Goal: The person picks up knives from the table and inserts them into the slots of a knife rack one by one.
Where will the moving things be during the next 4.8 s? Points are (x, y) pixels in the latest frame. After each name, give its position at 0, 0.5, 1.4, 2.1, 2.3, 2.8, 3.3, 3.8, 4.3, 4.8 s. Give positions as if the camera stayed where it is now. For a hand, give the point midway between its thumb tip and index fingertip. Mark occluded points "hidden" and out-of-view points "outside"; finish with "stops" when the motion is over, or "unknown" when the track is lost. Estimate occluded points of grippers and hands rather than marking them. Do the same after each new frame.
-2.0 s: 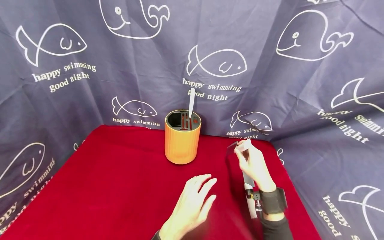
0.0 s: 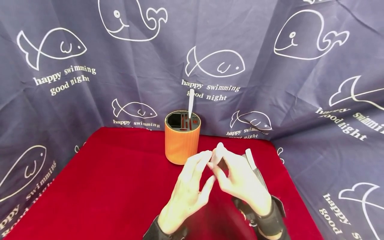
white-handled kitchen knife: (216, 155) (210, 162) (205, 166) (201, 162) (200, 162) (195, 157) (191, 152) (186, 145) (186, 135) (188, 126)
left hand: (211, 167) (210, 168) (206, 171) (204, 168) (202, 167) (197, 162) (193, 159) (189, 154) (188, 148) (185, 138)
right hand: (211, 166) (206, 170) (204, 176) (208, 162) (209, 154) (202, 138) (197, 130) (193, 125) stops

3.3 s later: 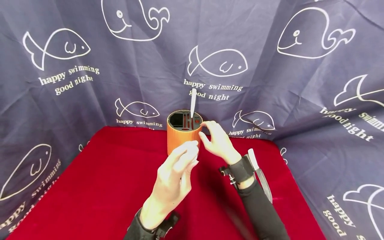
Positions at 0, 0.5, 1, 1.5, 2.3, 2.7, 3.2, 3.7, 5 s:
white-handled kitchen knife: (191, 152) (187, 144) (186, 135) (188, 125) (188, 120) (189, 120) (188, 117) (188, 115) (191, 117)
left hand: (194, 158) (190, 153) (188, 147) (185, 138) (185, 122) (187, 118) (187, 115) (187, 112) (190, 113)
right hand: (199, 130) (195, 125) stops

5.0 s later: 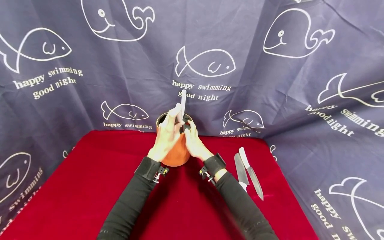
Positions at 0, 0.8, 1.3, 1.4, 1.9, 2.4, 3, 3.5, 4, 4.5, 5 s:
left hand: (179, 114) (179, 113) (180, 109) (180, 108) (179, 106) stops

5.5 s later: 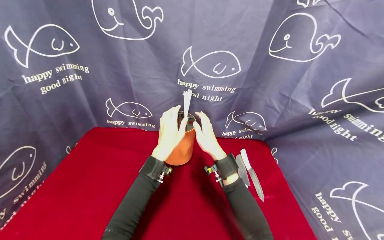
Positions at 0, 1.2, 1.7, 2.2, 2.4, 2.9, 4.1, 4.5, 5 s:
right hand: (192, 118) (200, 155) (206, 169) (211, 180) (214, 180) (233, 180) (246, 203) (247, 202) (253, 193)

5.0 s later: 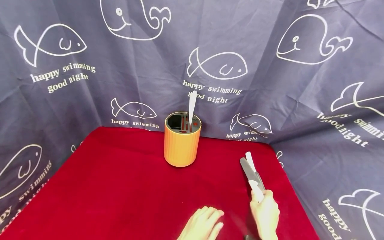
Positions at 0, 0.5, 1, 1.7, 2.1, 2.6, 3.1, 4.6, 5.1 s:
white-handled santoku knife: (253, 180) (250, 173) (242, 170) (240, 174) (237, 172) (230, 171) (221, 168) (203, 182) (201, 178)
left hand: (221, 222) (218, 204) (214, 192) (214, 189) (213, 187) (214, 182) (213, 178) (201, 186) (200, 182)
right hand: (259, 197) (258, 188) (250, 182) (243, 177) (237, 175) (228, 173) (219, 174) (198, 188) (197, 181)

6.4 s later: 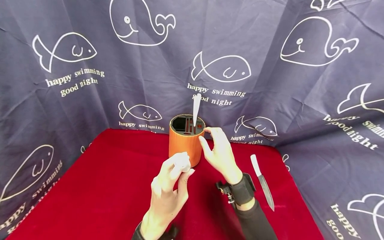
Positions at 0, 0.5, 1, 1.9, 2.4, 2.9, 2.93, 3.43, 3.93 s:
white-handled santoku knife: (183, 162) (181, 160) (178, 158) (172, 142) (174, 126) (178, 117) (178, 116) (179, 108) (178, 105)
left hand: (188, 169) (186, 168) (182, 166) (174, 154) (174, 135) (176, 123) (176, 123) (176, 110) (176, 104)

